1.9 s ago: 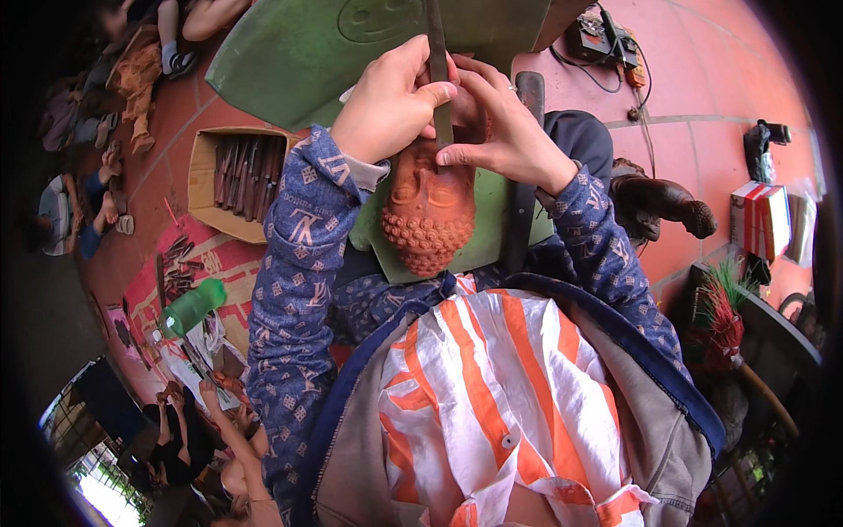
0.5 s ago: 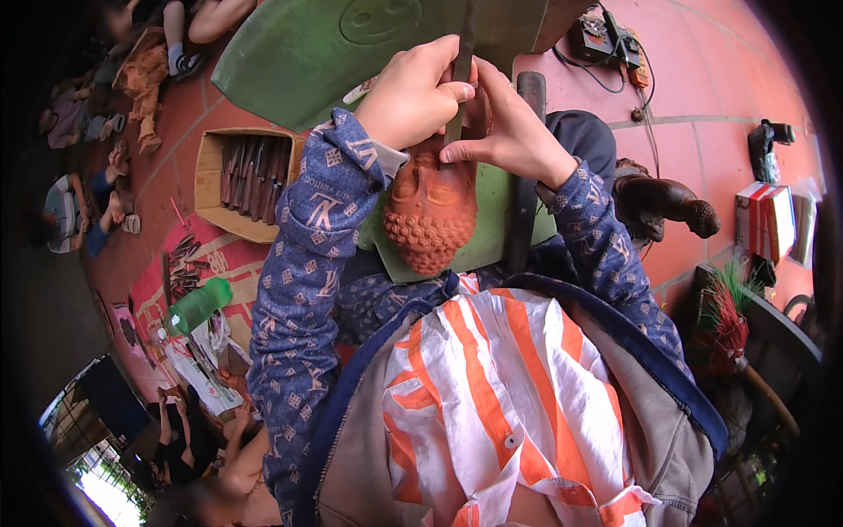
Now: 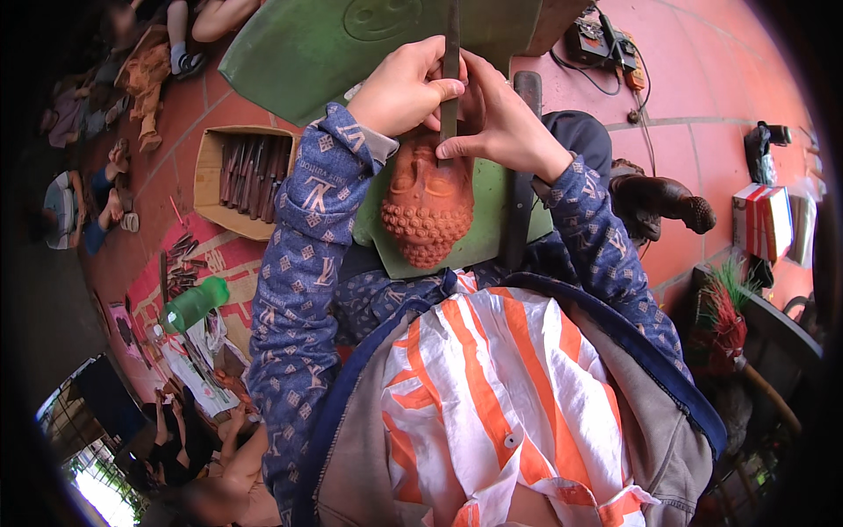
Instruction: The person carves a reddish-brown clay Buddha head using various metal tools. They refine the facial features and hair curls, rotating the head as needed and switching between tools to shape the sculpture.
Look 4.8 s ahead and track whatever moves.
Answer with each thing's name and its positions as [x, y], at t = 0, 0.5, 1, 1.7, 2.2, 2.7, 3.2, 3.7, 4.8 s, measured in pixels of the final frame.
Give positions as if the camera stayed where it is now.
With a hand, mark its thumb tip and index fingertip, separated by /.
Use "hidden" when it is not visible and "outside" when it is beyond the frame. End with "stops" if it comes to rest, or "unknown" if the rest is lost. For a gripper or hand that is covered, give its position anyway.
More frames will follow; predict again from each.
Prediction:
long flat metal scraper blade: [450, 76] [439, 54] [455, 68] [477, 68] [480, 60] [475, 63] [482, 62] [485, 67] [451, 62]
left hand: [461, 84]/[462, 76] [452, 71]/[451, 58] [460, 88]/[460, 77] [476, 89]/[473, 79] [472, 79]/[466, 67] [471, 83]/[469, 74] [475, 79]/[470, 67] [478, 85]/[469, 75] [456, 78]/[458, 67]
right hand: [440, 148]/[449, 50] [433, 138]/[449, 37] [443, 154]/[453, 43] [449, 161]/[457, 84] [442, 145]/[461, 80] [440, 150]/[451, 75] [447, 146]/[462, 79] [441, 149]/[454, 82] [440, 147]/[436, 50]

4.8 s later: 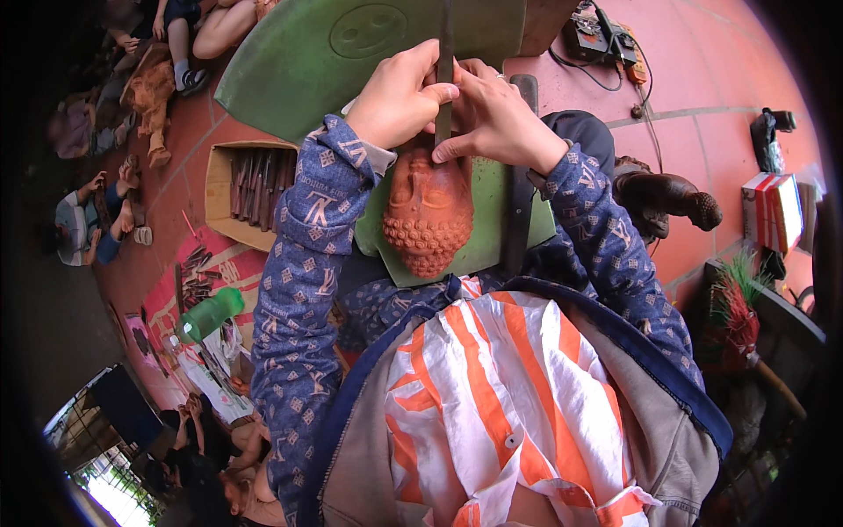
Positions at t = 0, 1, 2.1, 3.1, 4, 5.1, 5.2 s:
reddish-brown Buddha head sculpture: [429, 178] [422, 172] [409, 186] [410, 199] [409, 199] [404, 201] [402, 198]
long flat metal scraper blade: [445, 72] [510, 78] [468, 98] [310, 179] [306, 177] [298, 192] [310, 207]
left hand: [450, 88]/[452, 77] [426, 93]/[398, 74] [372, 147]/[325, 130] [247, 184]/[305, 190] [240, 186]/[300, 188] [243, 215]/[298, 210] [250, 221]/[303, 218]
right hand: [440, 158]/[430, 61] [480, 136]/[487, 128] [446, 145]/[430, 131] [401, 199]/[402, 186] [396, 190]/[394, 178] [394, 199]/[394, 186] [394, 205]/[394, 193]

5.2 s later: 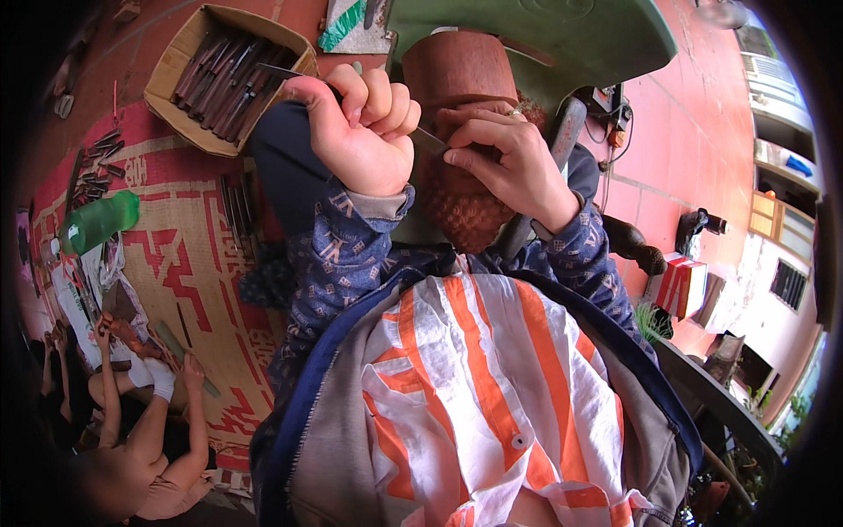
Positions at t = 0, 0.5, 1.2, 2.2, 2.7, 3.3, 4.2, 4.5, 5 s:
long flat metal scraper blade: [358, 103] [361, 84] [399, 75] [316, 161] [349, 184] [521, 116] [452, 153] [452, 160] [448, 151]
left hand: [274, 76]/[347, 111] [279, 61]/[352, 100] [336, 25]/[399, 83] [260, 161]/[305, 142] [284, 202]/[325, 176] [433, 145]/[457, 98] [238, 60]/[236, 58] [253, 61]/[252, 58] [239, 64]/[239, 58]
right hand: [449, 150]/[453, 138] [448, 146]/[456, 137] [460, 148]/[463, 135] [454, 165]/[476, 158] [501, 173]/[519, 178] [520, 113]/[501, 151] [467, 178]/[475, 204] [463, 176]/[471, 198] [458, 172]/[460, 190]

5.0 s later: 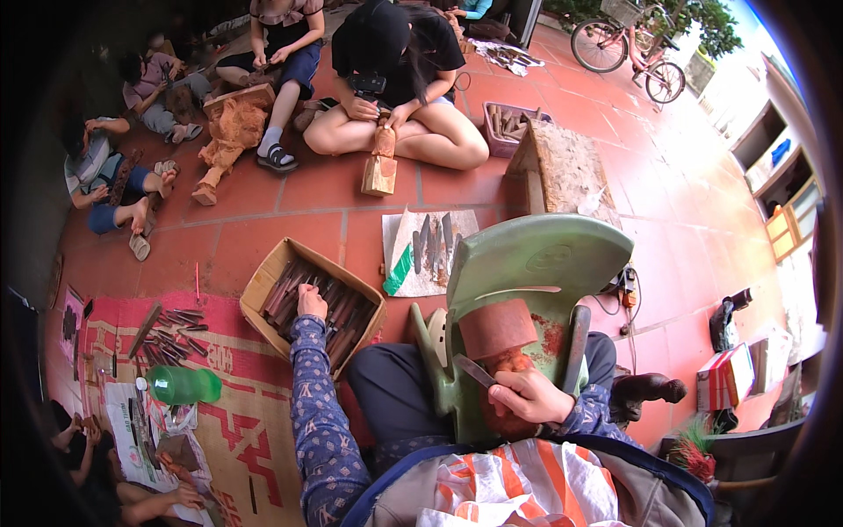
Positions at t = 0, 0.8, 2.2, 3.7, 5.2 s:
long flat metal scraper blade: [485, 378] [495, 358] [513, 366] [513, 360] [508, 358]
thin metal rod tool with dark handle: hidden [523, 368] [538, 344] [525, 359] [522, 359]
left hand: [315, 296]/[314, 290] [508, 364]/[508, 345] [509, 328]/[527, 333] [539, 350]/[538, 327] [534, 347]/[528, 328]
right hand: [493, 390]/[497, 400] [515, 386]/[524, 366] [552, 379]/[540, 336] [546, 386]/[532, 360] [539, 388]/[533, 362]

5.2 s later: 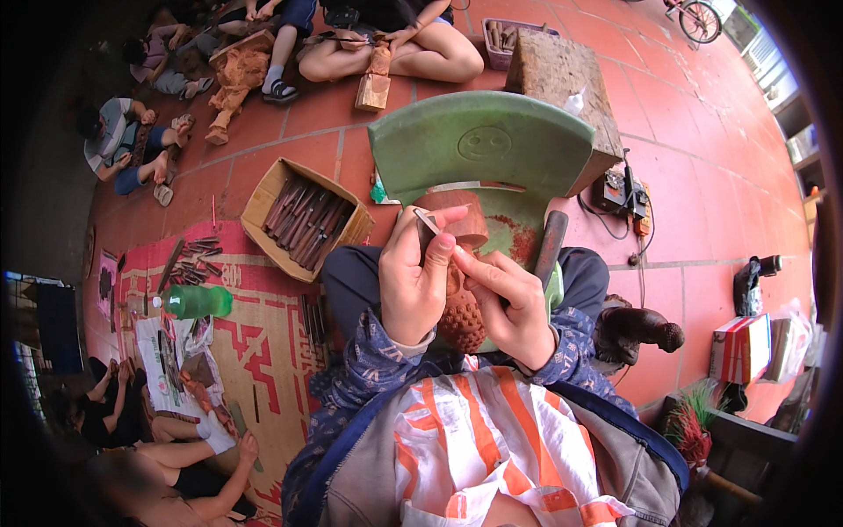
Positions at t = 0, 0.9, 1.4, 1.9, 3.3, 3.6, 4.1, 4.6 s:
left hand: [448, 228]/[455, 211] [448, 228]/[452, 207] [454, 223]/[460, 197] [455, 228]/[456, 205] [454, 230]/[466, 205] [457, 234]/[460, 212] [457, 232]/[467, 209] [464, 236]/[471, 216]

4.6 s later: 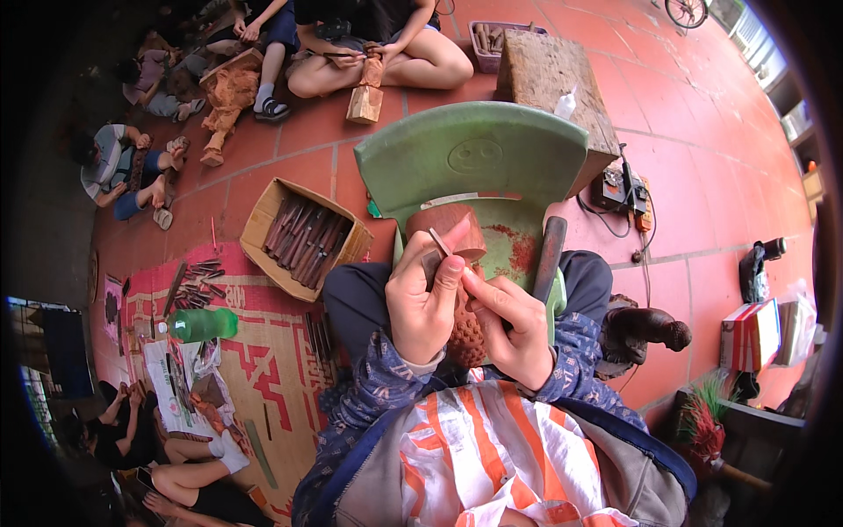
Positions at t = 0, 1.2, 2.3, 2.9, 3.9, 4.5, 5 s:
long flat metal scraper blade: [432, 262] [429, 278] [453, 261] [442, 253] [413, 285] [433, 282] [403, 263]
thin metal rod tool with dark handle: [456, 263] [491, 301] [476, 251] [464, 260] [472, 268] [488, 257] [451, 261]
left hand: [458, 256]/[465, 234] [387, 236]/[409, 251] [424, 243]/[449, 227] [460, 245]/[475, 228] [364, 241]/[412, 278] [397, 256]/[445, 221] [438, 253]/[447, 232]
right hand: [478, 309]/[463, 272] [463, 323]/[477, 318] [490, 294]/[482, 243] [491, 303]/[473, 260] [450, 301]/[445, 274] [460, 294]/[462, 274] [487, 306]/[464, 256]

